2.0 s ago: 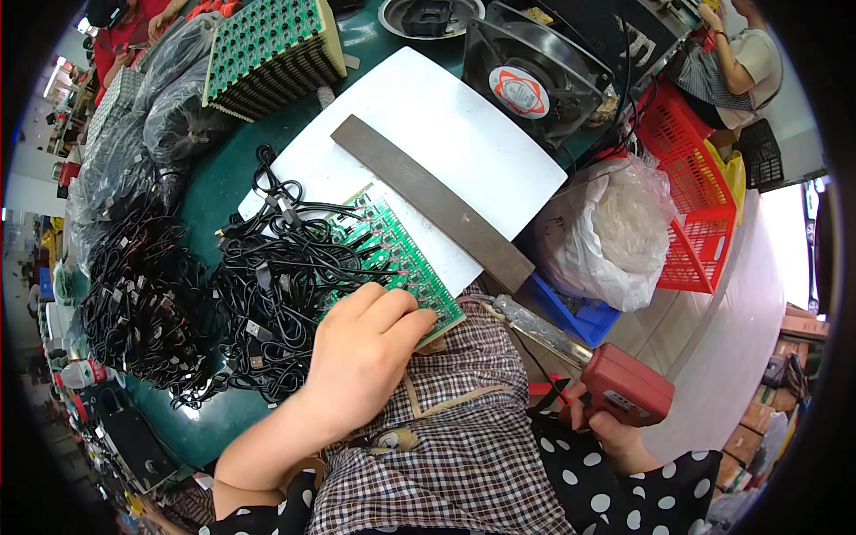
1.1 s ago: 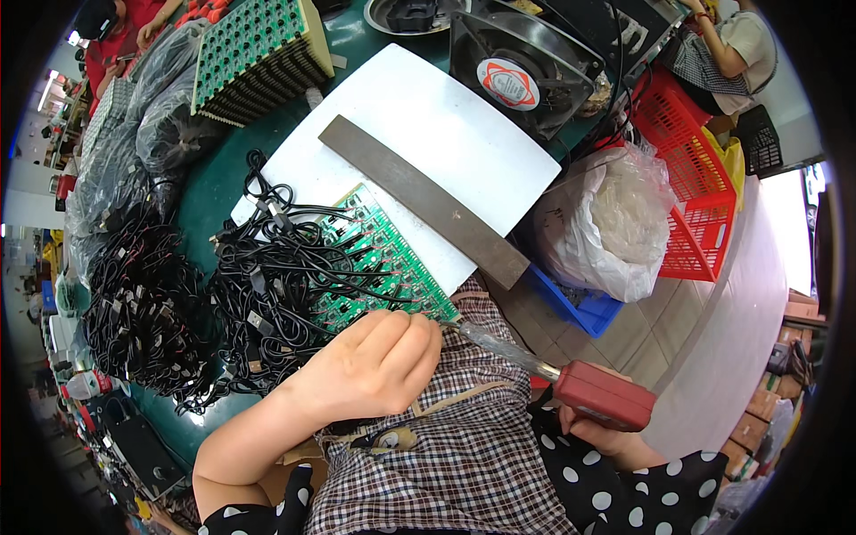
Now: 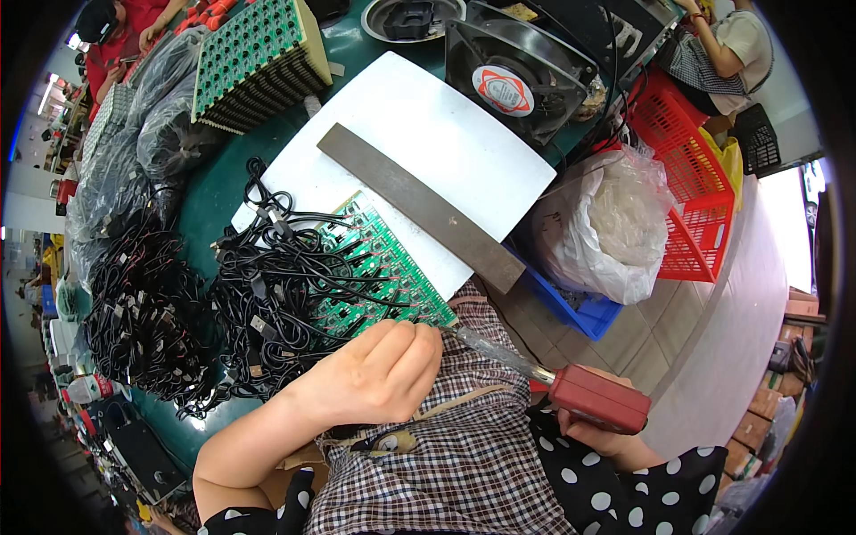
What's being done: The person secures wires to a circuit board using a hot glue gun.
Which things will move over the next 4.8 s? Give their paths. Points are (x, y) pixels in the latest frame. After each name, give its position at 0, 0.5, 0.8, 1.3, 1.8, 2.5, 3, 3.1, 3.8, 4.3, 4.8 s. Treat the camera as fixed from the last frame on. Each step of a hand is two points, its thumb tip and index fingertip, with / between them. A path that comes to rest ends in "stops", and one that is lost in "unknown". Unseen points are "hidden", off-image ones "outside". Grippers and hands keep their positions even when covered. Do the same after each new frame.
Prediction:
red soldering gun: (584, 393) (602, 383) (613, 378) hidden hidden hidden (663, 251) (670, 253) hidden hidden hidden
green circuit board with attached black cables: (369, 273) (369, 273) (369, 273) (360, 287) (95, 440) (105, 296) (106, 313) (106, 313) (106, 313) (103, 319) (98, 321)
left hand: (413, 352)/(429, 333) (415, 350)/(432, 330) (414, 368)/(404, 308) (360, 365)/(356, 319) (127, 508)/(106, 487) (118, 298)/(107, 288) (69, 241)/(57, 220) (138, 154)/(119, 101) (86, 259)/(92, 264) (127, 308)/(115, 291) (173, 362)/(160, 373)
right hand: (554, 433)/(562, 373) (563, 423)/(566, 376) (585, 425)/(578, 374) (621, 339)/(612, 312) (557, 327)/(558, 288) (564, 322)/(587, 290) (640, 269)/(644, 244) (658, 265)/(649, 242) (598, 258)/(614, 226) (565, 218)/(584, 183) (571, 211)/(592, 170)

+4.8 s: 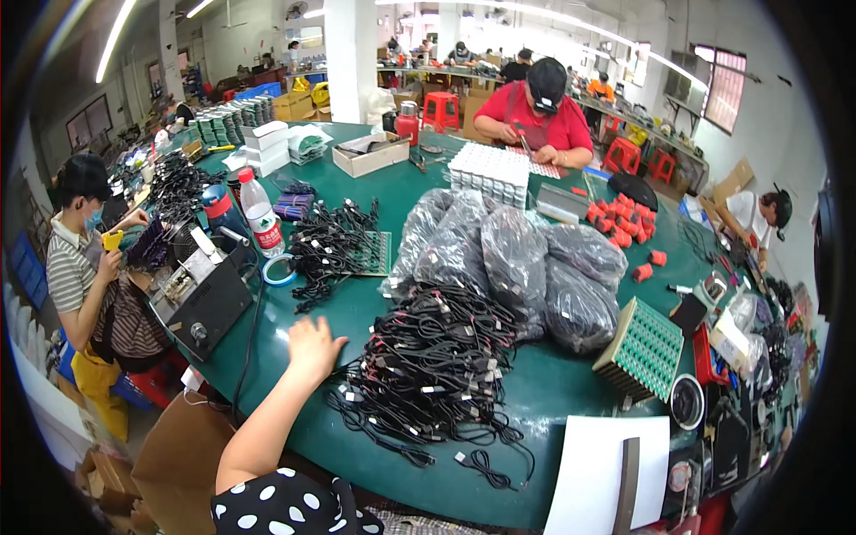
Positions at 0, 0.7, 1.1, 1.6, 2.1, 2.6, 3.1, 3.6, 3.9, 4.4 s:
green circuit board panel: (650, 346) (643, 343) (630, 439) (567, 488) (582, 499) (584, 499) (583, 490) stops
black bundled USB cable: (486, 469) (486, 469) (486, 469) (486, 469) (486, 469) (486, 469) (486, 469) (494, 480) (463, 456) (529, 530)
left hand: (341, 341)/(316, 322) (612, 371)/(645, 342) (585, 454)/(619, 453) (517, 506)/(552, 506) (528, 497)/(560, 512) (523, 510)/(558, 520) (507, 527)/(534, 524) (479, 492)/(493, 477) (495, 488)/(507, 479) outside
right hand: (634, 534)/(659, 523) outside outside outside outside outside outside outside outside outside/(586, 518)

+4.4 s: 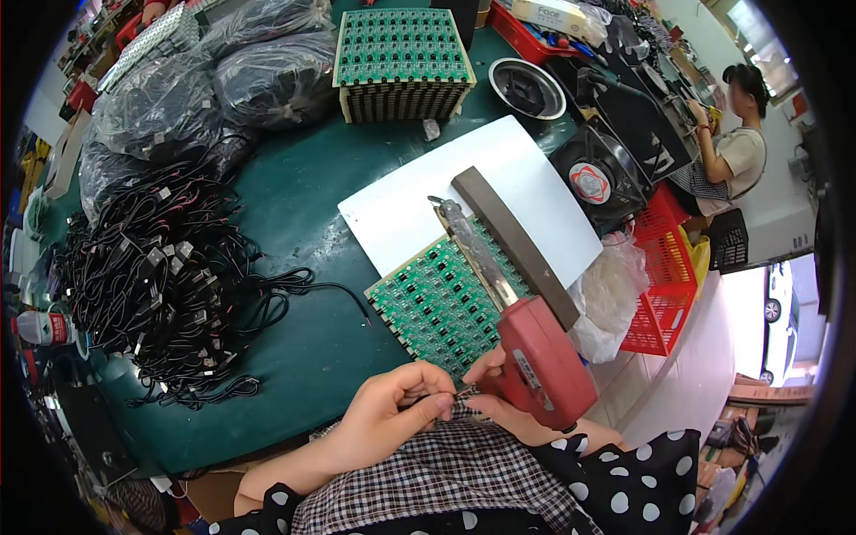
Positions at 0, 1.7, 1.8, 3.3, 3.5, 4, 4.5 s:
red soldering gun: (538, 348) (511, 341) (509, 341) (561, 354) (550, 361) (548, 367) (559, 366)
black bundled USB cable: (420, 397) (426, 408) (426, 408) (364, 321) stops
left hand: (445, 399)/(450, 398) (441, 394)/(447, 392) (440, 393)/(448, 393) (380, 302)/(376, 301) (380, 300)/(373, 298) unknown
right hand: (462, 405)/(497, 319) (464, 399)/(494, 306) (462, 399)/(493, 307) (527, 396)/(523, 376) (516, 401)/(513, 380) (515, 409)/(515, 361) (517, 404)/(516, 378)

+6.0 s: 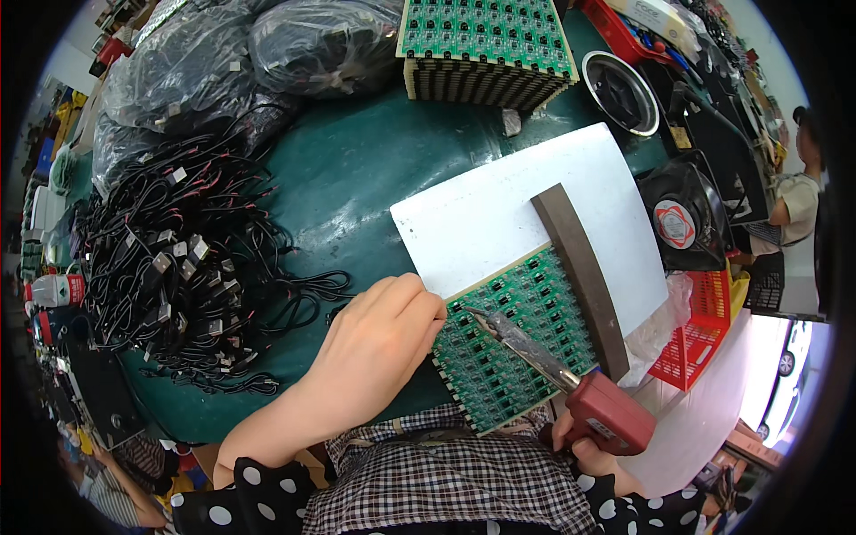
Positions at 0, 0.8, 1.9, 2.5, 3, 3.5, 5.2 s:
red soldering gun: (599, 407) (579, 410) (606, 400) (605, 402) (606, 392) (571, 386) (583, 417)
black bundled USB cable: (326, 285) (326, 285) (373, 309) (339, 324) (456, 408) (487, 428) (425, 344)
right hand: (565, 449)/(568, 392) (540, 449)/(546, 396) (585, 450)/(578, 384) (575, 452)/(576, 385) (536, 437)/(560, 371) (508, 434)/(544, 353) (540, 457)/(545, 412)

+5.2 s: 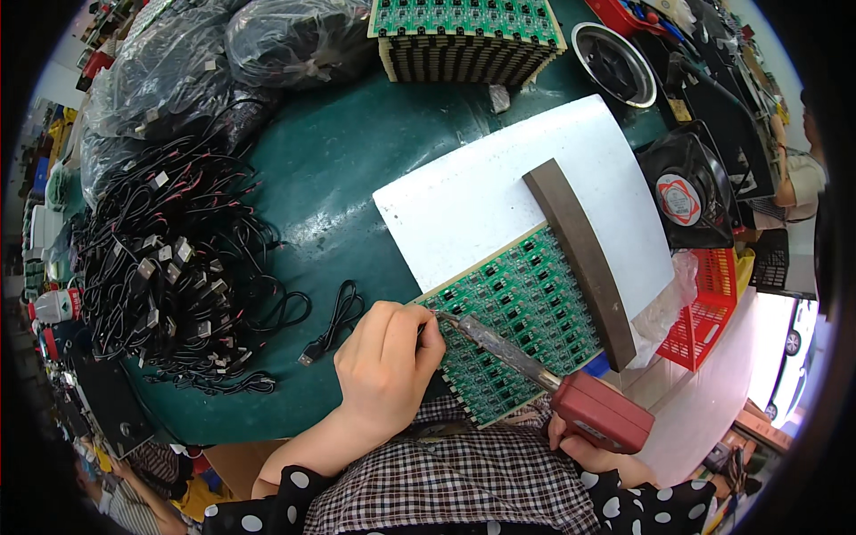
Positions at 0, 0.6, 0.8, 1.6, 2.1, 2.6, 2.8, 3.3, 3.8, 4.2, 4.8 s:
black bundled USB cable: (420, 334) (421, 337) (420, 337) (413, 316) hidden hidden hidden hidden hidden hidden hidden
left hand: (422, 320)/(420, 319) (422, 319)/(420, 319) (423, 320)/(422, 320) (425, 323)/(426, 314) (431, 328)/(426, 316) (432, 323)/(422, 315) (432, 323)/(422, 316) (433, 322)/(424, 315) (435, 323)/(425, 315) (435, 320)/(425, 312) (410, 350)/(437, 308)

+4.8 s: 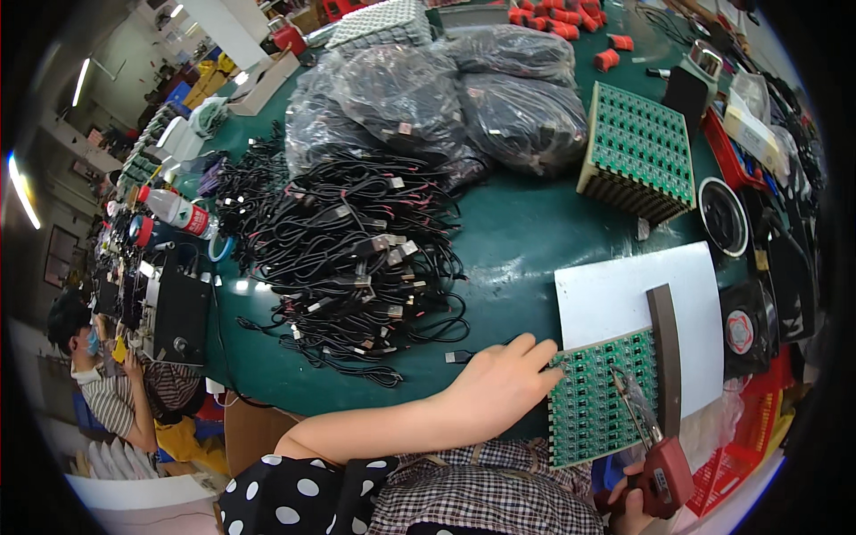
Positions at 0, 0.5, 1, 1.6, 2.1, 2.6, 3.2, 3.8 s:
red soldering gun: hidden hidden (672, 473) (639, 447) (644, 436) (659, 463) (632, 485) (628, 485)
black bundled USB cable: hidden hidden (370, 278) (555, 457) (551, 450) (523, 406) (541, 391) (543, 391)
left hand: (525, 392)/(560, 366) (387, 224)/(360, 228) (360, 224)/(366, 227) (577, 462)/(583, 451) (574, 454)/(578, 444) (541, 398)/(549, 390) (544, 388)/(549, 379) (544, 388)/(549, 379)

